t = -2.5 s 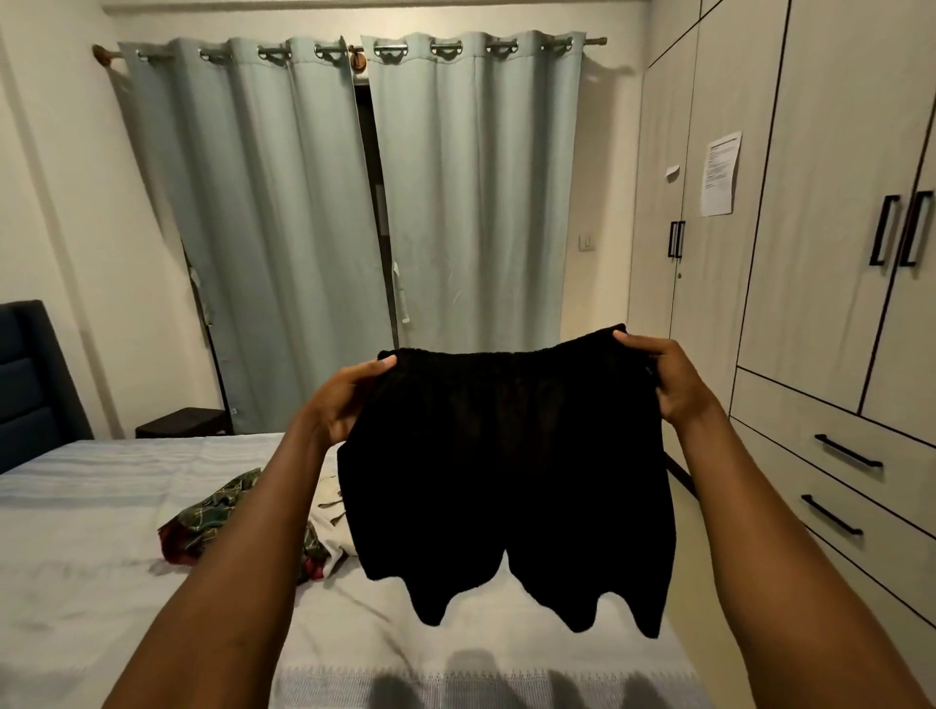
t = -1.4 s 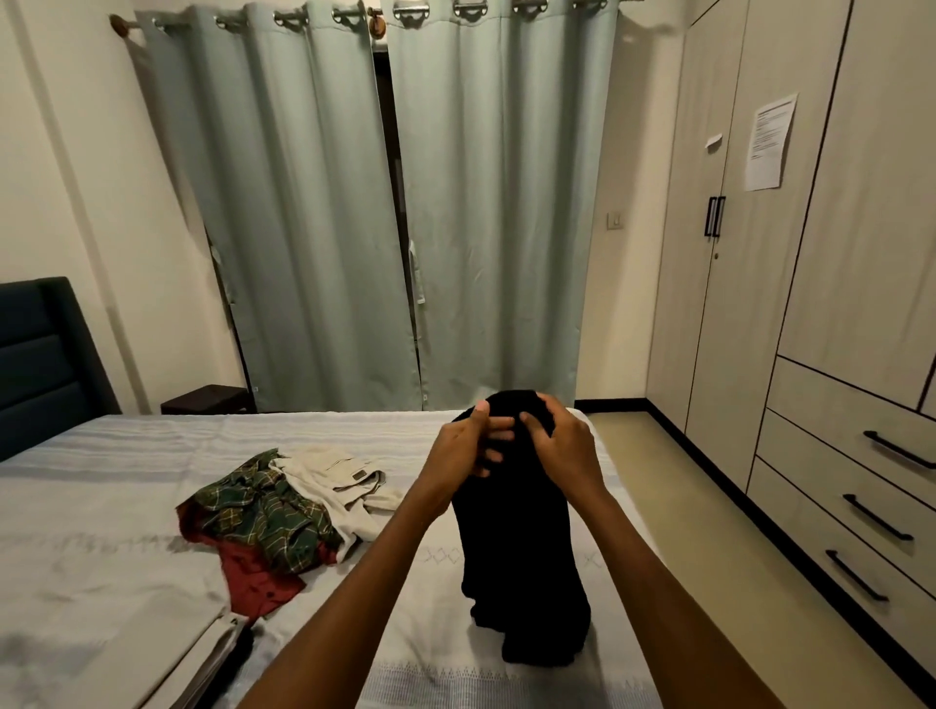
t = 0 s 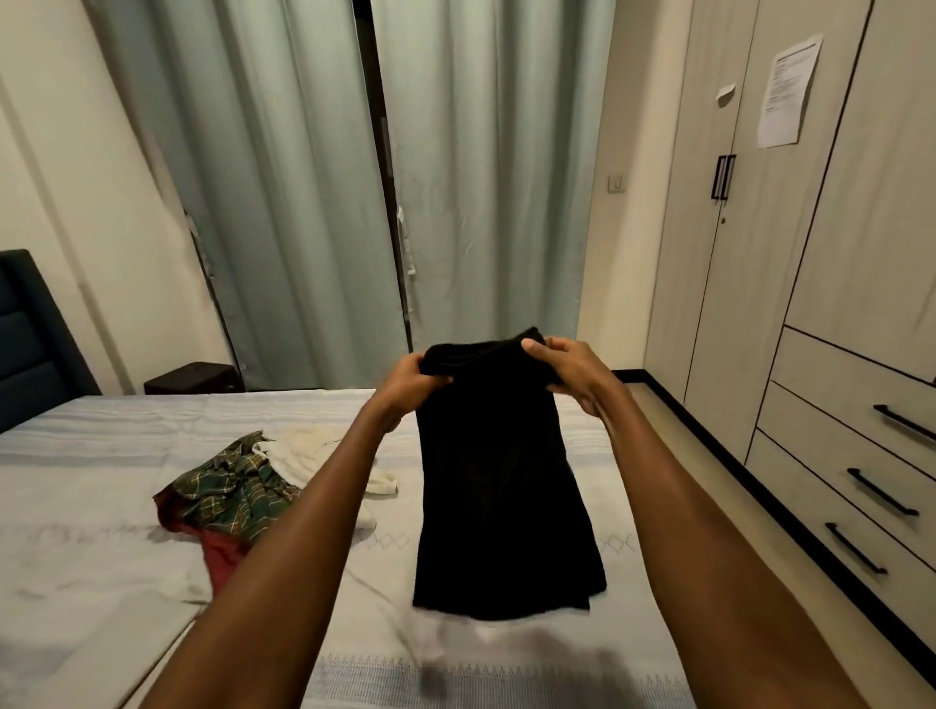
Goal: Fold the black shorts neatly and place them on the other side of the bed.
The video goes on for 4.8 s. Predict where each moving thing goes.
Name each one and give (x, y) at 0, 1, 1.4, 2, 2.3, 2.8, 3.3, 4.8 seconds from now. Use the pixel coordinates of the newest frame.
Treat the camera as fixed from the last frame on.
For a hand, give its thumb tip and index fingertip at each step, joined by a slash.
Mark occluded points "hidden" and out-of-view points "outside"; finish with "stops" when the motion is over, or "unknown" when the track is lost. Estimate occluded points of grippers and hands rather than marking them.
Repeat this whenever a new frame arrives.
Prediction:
black shorts: (500, 482) (522, 622) outside outside outside (528, 705) (526, 694) outside
left hand: (447, 384)/(450, 370) outside outside outside (483, 644)/(472, 609) (451, 577)/(425, 565) (451, 558)/(455, 553) (445, 631)/(453, 619)
right hand: (524, 344)/(523, 354) outside outside outside (541, 652)/(548, 622) (564, 567)/(586, 547) (574, 563)/(567, 559) (592, 604)/(592, 598)

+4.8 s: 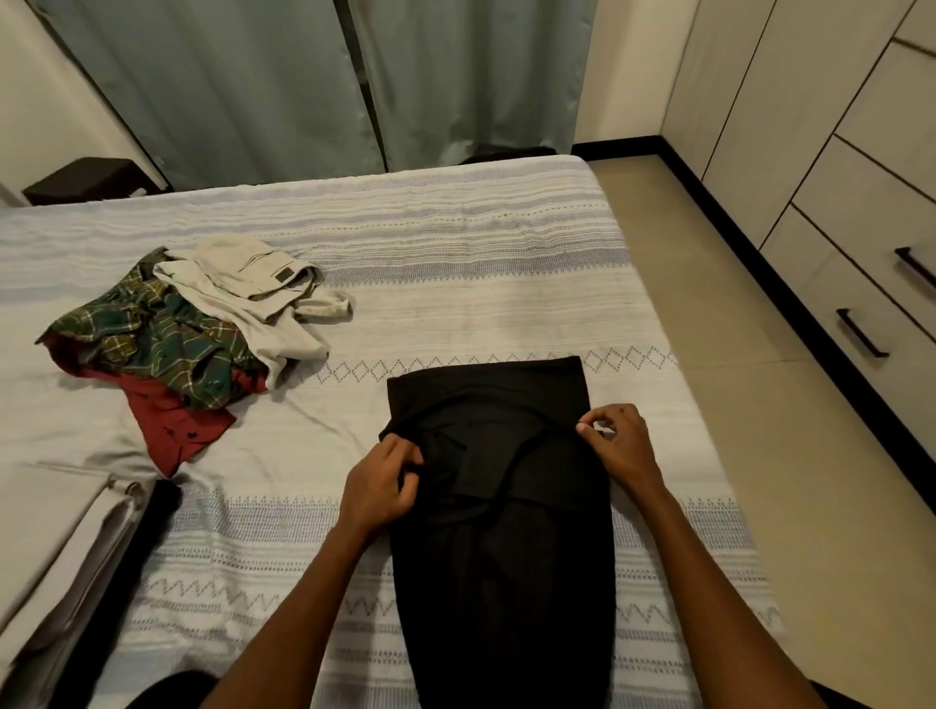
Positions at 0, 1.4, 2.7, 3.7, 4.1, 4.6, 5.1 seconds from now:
black shorts: (502, 541) (495, 511) (496, 566) (496, 527) (495, 528) (503, 527) (505, 525)
left hand: (409, 475)/(418, 462) (397, 375)/(389, 402) outside/(463, 662) (451, 442)/(431, 457) (435, 462)/(414, 464) (392, 490)/(377, 523) (400, 480)/(394, 490)
right hand: (581, 431)/(581, 427) (566, 364)/(593, 367) outside/(577, 655) (540, 437)/(560, 440) (530, 467)/(544, 447) (393, 640)/(413, 574) (405, 658)/(419, 591)

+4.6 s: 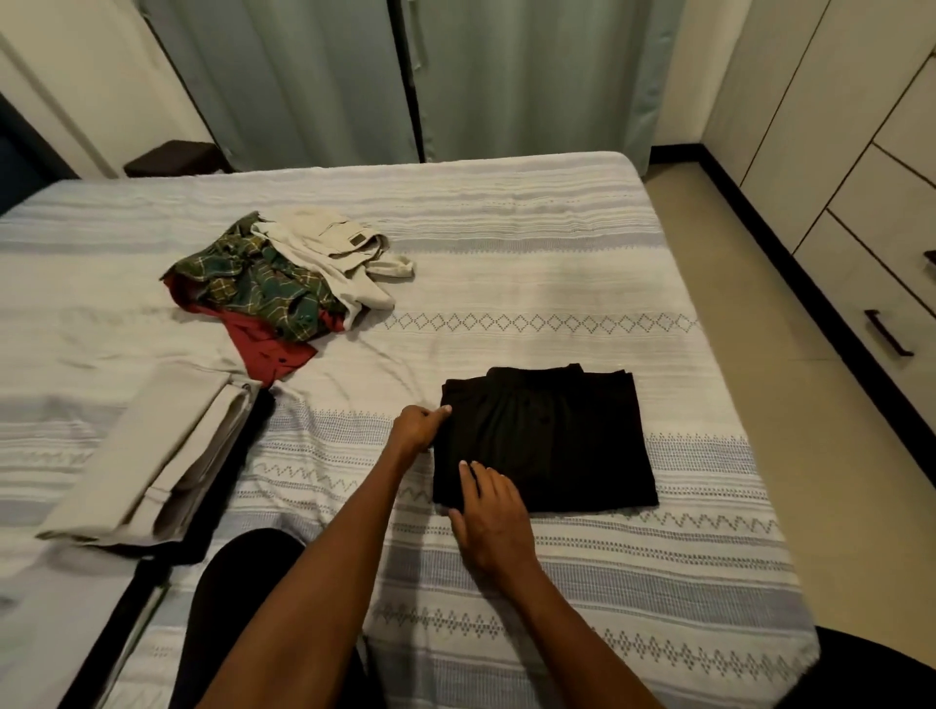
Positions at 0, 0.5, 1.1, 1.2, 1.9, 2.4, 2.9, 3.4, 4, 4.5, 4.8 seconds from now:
black shorts: (544, 441) (545, 442) (592, 443) (599, 448) (592, 444) (592, 442) (603, 434) (586, 395) (313, 419) (12, 425) outside
left hand: (453, 407)/(437, 434) (458, 402)/(452, 410) (588, 357)/(573, 367) (620, 366)/(602, 370) (615, 404)/(617, 375) (617, 396)/(621, 376) (529, 416)/(588, 390) (562, 411)/(561, 380) (262, 451)/(273, 437) outside outside
right hand: (451, 516)/(468, 470) (458, 534)/(471, 486) (604, 464)/(606, 468) (628, 474)/(627, 480) (589, 460)/(621, 432) (592, 465)/(624, 435) (561, 511)/(589, 454) (619, 392)/(607, 357) (332, 347)/(344, 355) (56, 337)/(93, 342) (65, 371)/(48, 367)

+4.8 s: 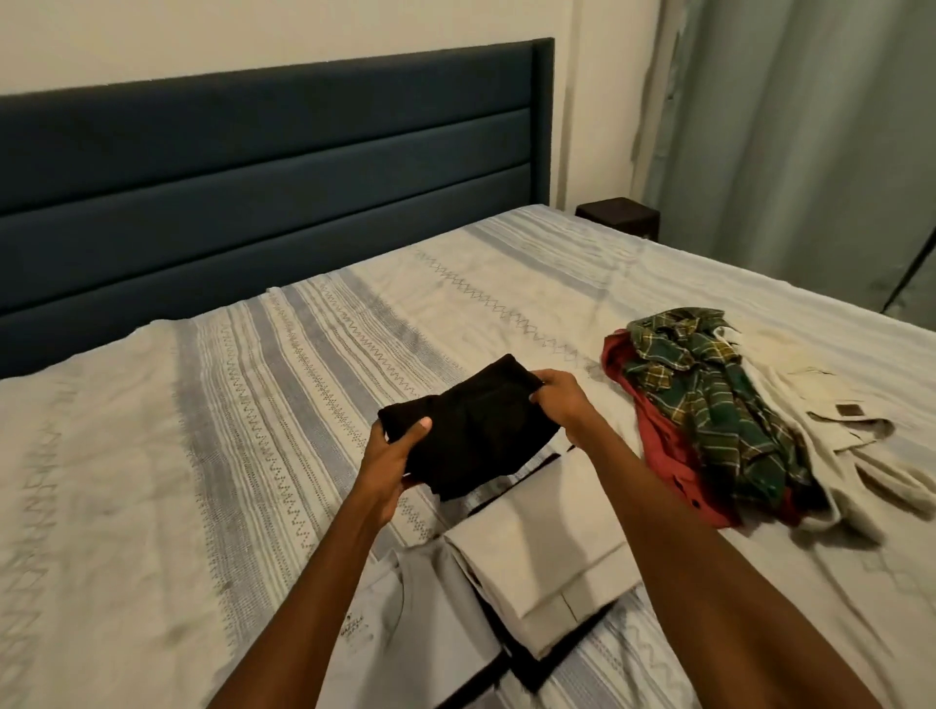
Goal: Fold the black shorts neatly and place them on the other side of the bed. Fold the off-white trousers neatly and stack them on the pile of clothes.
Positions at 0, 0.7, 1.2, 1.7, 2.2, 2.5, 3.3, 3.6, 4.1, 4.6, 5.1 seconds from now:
black shorts: (471, 428) (476, 465) (476, 465) (476, 465) (476, 465) (476, 465) (476, 465) (476, 465) (476, 465) (476, 465) hidden
off-white trousers: (819, 417) (819, 417) (821, 404) (875, 448) outside outside outside outside outside outside hidden
left hand: (430, 424)/(406, 413) (595, 432)/(598, 431) (734, 452)/(733, 445) (812, 518)/(819, 515) outside/(863, 705) outside outside outside outside unknown
right hand: (538, 403)/(525, 388) (696, 417)/(682, 425) (813, 471)/(812, 481) outside outside outside outside outside outside unknown

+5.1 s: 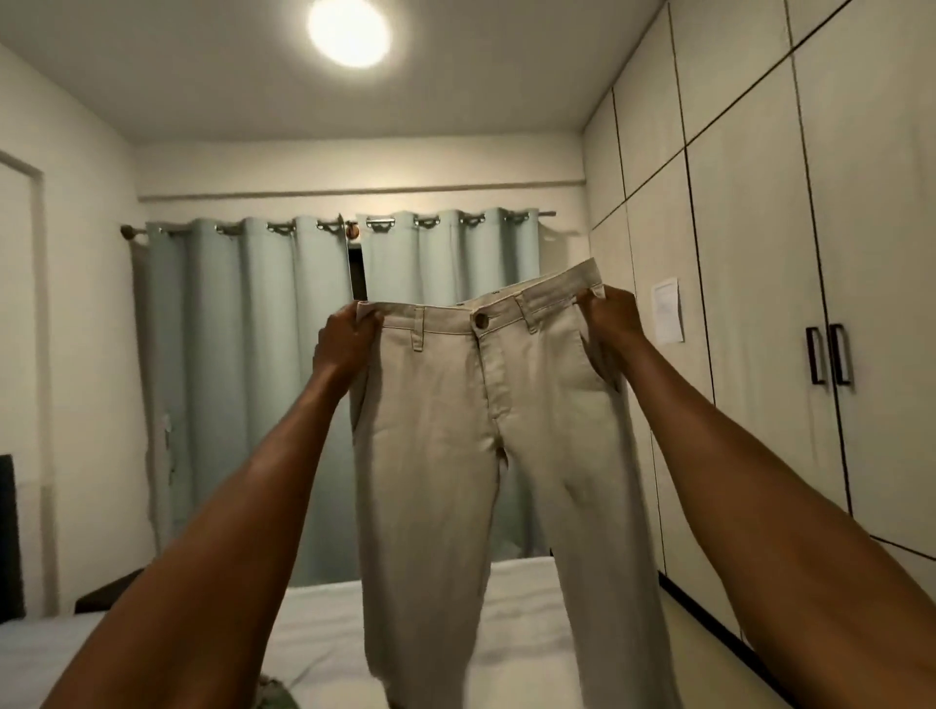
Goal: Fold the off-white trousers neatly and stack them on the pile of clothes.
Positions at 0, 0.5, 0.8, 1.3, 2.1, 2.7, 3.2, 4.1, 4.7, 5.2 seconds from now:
off-white trousers: (500, 460) (481, 486) (481, 485) (484, 483) (475, 544) (468, 389) (495, 517) outside outside outside
left hand: (380, 312)/(384, 320) (356, 324)/(368, 333) (402, 353)/(408, 353) (432, 324)/(414, 316) (429, 437)/(410, 452) (433, 341)/(431, 334) (470, 516)/(464, 503) outside outside outside
right hand: (579, 291)/(574, 304) (564, 304)/(549, 317) (521, 327)/(520, 340) (493, 325)/(490, 334) (494, 408)/(493, 422) (480, 318)/(482, 323) (517, 478)/(533, 494) outside outside outside

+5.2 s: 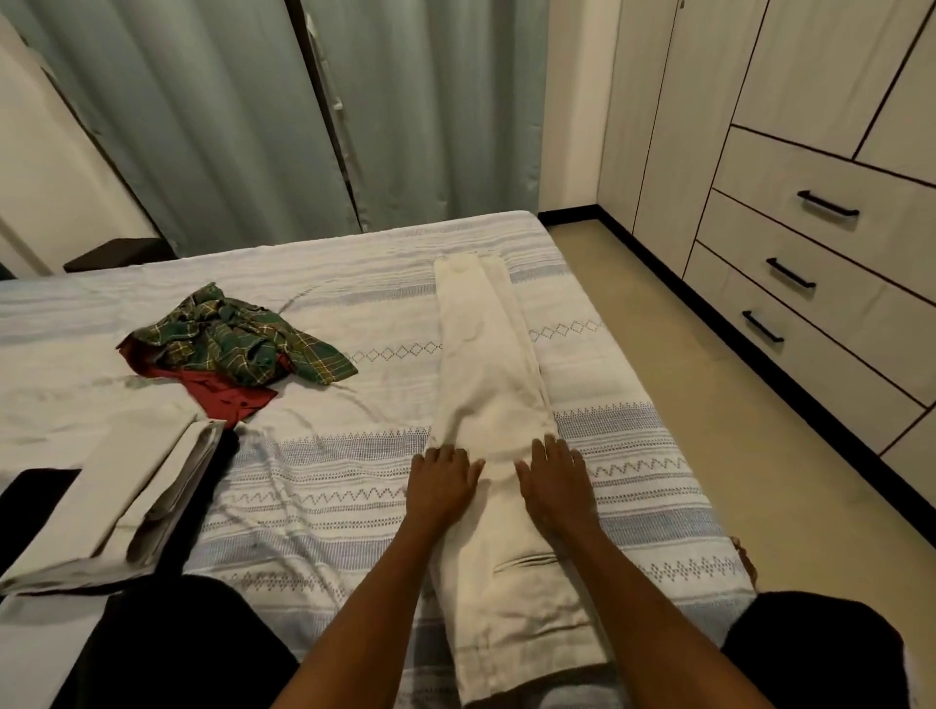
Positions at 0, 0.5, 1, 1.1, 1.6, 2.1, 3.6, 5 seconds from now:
off-white trousers: (497, 460) (490, 406) (486, 350) (482, 341) (476, 317) (486, 319) (496, 426) (502, 451)
left hand: (481, 467)/(462, 473) (478, 392)/(469, 373) (471, 300)/(465, 294) (469, 287)/(460, 282) (440, 259)/(441, 263) (458, 260)/(452, 269) (445, 424)/(429, 442) (459, 453)/(457, 446)
right hand: (522, 468)/(536, 457) (493, 382)/(493, 367) (481, 296)/(484, 283) (478, 286)/(481, 274) (473, 249)/(468, 249) (500, 264)/(492, 258) (530, 410)/(557, 418) (500, 468)/(507, 449)

